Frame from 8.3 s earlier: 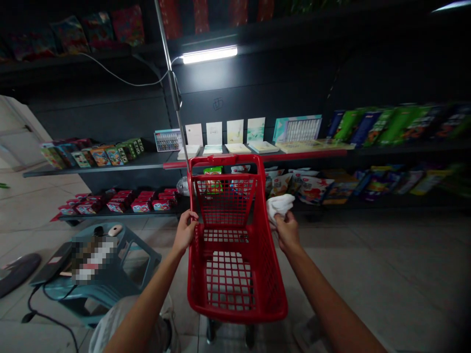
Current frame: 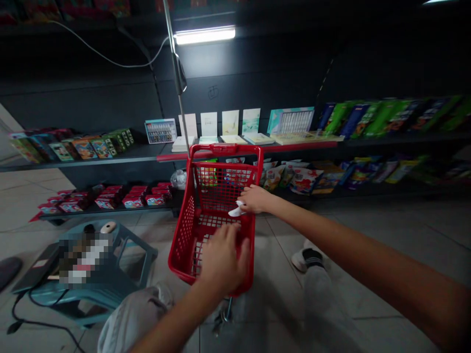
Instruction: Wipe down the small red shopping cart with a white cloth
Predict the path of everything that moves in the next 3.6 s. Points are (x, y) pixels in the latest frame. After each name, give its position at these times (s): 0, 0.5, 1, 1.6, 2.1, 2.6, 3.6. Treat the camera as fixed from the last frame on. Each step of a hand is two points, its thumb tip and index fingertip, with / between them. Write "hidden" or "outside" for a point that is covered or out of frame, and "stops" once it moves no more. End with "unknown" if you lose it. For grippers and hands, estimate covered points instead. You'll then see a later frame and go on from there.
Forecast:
small red shopping cart: (216, 216) (222, 210) (238, 208) (240, 205) (242, 201) stops
white cloth: (238, 208) (237, 219) (252, 207) (268, 194) (296, 183) (248, 228) (261, 225)
left hand: (239, 237)/(235, 226) (250, 259)/(244, 255) (247, 257)/(243, 251) (238, 253)/(233, 254) (223, 241)/(224, 240) (234, 232)/(227, 237) (228, 230)/(218, 240)
right hand: (239, 207)/(241, 204) (239, 237)/(241, 236) unknown

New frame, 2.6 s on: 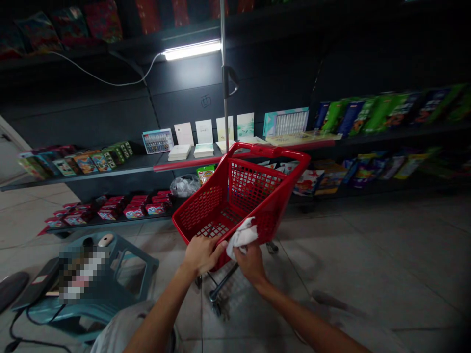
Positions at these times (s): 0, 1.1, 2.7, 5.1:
white cloth: (242, 236) (256, 232) (211, 267) (257, 234)
left hand: (224, 242)/(219, 247) (219, 240)/(211, 250) (216, 239)/(210, 248) (200, 235)/(204, 230)
right hand: (237, 243)/(235, 235) (241, 236)/(245, 229) (211, 276)/(207, 269) (261, 233)/(265, 237)

